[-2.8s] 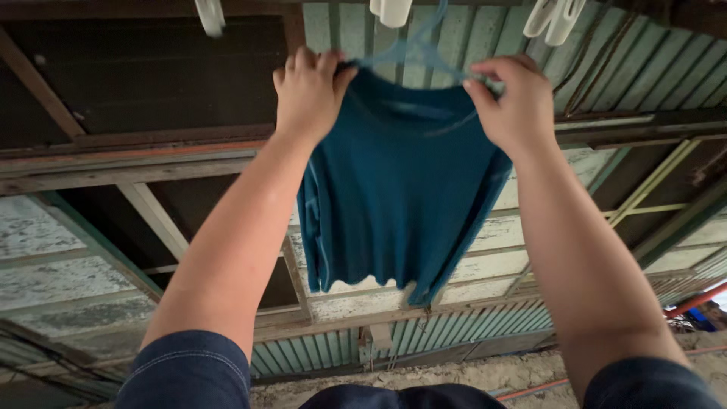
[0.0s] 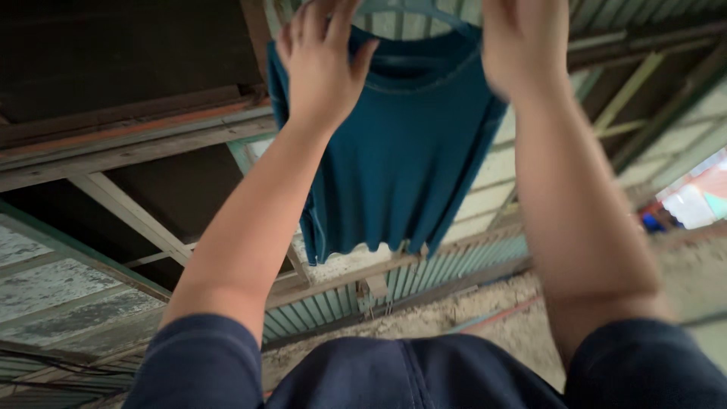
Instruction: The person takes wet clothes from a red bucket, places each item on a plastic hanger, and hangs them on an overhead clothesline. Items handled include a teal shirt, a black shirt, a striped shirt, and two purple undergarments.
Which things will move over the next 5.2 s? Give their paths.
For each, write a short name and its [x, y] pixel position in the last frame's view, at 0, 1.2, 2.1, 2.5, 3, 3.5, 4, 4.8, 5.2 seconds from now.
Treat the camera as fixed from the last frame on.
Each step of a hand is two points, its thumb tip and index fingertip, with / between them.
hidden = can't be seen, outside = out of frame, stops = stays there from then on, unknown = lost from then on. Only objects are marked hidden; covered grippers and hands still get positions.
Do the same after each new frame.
teal long-sleeved shirt: [386, 153] [614, 294] hidden hidden hidden hidden hidden hidden hidden
left hand: [373, 43]/[357, 6] outside outside outside outside outside outside outside outside

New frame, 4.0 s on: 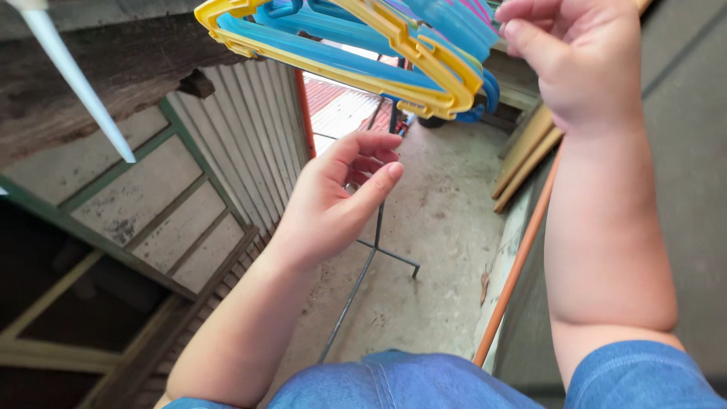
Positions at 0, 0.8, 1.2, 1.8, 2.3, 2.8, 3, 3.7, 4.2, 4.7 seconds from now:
bunch of blue and pink hangers: [477, 23] outside outside outside outside outside [440, 23] [344, 305] outside outside
left hand: [399, 173]/[399, 145] [424, 94]/[413, 87] [418, 87]/[405, 79] [413, 90]/[399, 80] [404, 91]/[388, 79] [404, 90]/[389, 80] [400, 101]/[392, 80] [349, 335]/[280, 315] outside outside
right hand: [510, 29]/[511, 14] outside outside outside outside [420, 3]/outside [426, 63]/[403, 43] [388, 295]/[357, 300] outside outside

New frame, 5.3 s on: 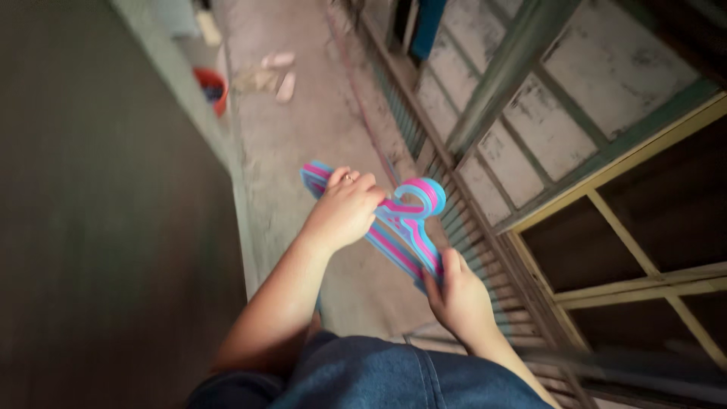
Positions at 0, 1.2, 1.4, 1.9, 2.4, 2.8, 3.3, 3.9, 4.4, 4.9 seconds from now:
bunch of blue and pink hangers: [395, 224] outside outside outside outside outside outside outside stops
left hand: [370, 211]/[380, 202] outside outside outside outside outside outside outside outside outside
right hand: [425, 271]/[438, 256] outside outside outside outside outside outside outside outside outside

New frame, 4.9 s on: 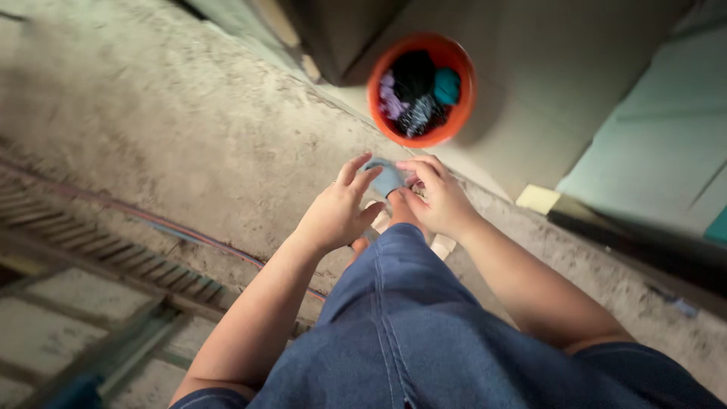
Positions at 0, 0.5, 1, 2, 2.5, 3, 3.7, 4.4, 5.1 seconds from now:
black shirt: [412, 74] [412, 74] [414, 75] [466, 74] [268, 237] outside outside outside outside
left hand: [381, 209]/[380, 169] [394, 138]/[397, 130] [379, 134]/[381, 129] [434, 112]/[433, 74] [247, 225]/[209, 207] [175, 391]/[158, 387] outside outside outside
right hand: [405, 192]/[400, 165] [421, 133]/[424, 124] [414, 94]/[420, 92] [494, 73]/[494, 32] [269, 221]/[248, 212] outside outside outside outside

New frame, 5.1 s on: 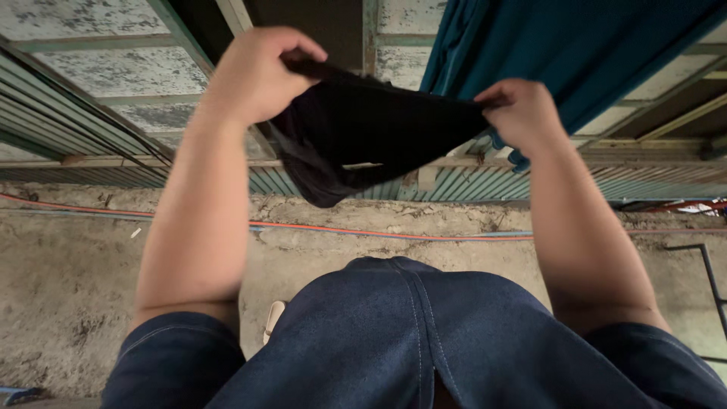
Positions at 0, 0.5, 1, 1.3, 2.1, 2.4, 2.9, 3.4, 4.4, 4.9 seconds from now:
black shirt: [363, 134] [360, 144] [318, 154] [319, 131] [350, 131] [381, 109] [406, 96] [401, 120] [454, 131] [462, 114]
light blue plastic hanger: hidden hidden hidden outside [481, 24] [498, 58] [551, 37] [469, 101] [471, 88] [486, 42]
left hand: [312, 79]/[317, 55] [266, 84]/[302, 66] [329, 75]/[347, 54] [308, 65]/[325, 41] [340, 76]/[376, 26] [368, 66]/[413, 8] [324, 46]/outside [319, 51]/[387, 34] [387, 62]/[397, 51] [401, 41]/[412, 14]
right hand: [486, 111]/[480, 100] [441, 91]/[432, 82] outside outside [459, 94]/[460, 76] [453, 111]/[446, 108] [521, 95]/[513, 95] [502, 125]/[508, 117] [539, 126]/[566, 103] [558, 134]/[570, 110]

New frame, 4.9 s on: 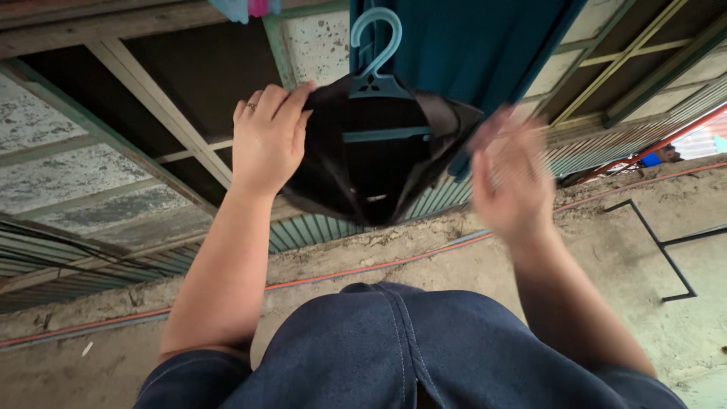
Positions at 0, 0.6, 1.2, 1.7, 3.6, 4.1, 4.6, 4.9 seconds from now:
black shirt: [381, 159] [407, 154] [421, 93] outside [355, 8] [346, 8] [383, 24] [368, 13]
light blue plastic hanger: [381, 97] [411, 83] outside outside outside outside outside outside
left hand: [307, 110]/[310, 88] [333, 99]/[341, 77] [332, 24]/outside [355, 5]/outside outside outside outside [406, 58]/[382, 20]
right hand: [461, 160]/[462, 141] [506, 102]/[510, 98] [535, 7]/outside outside unknown

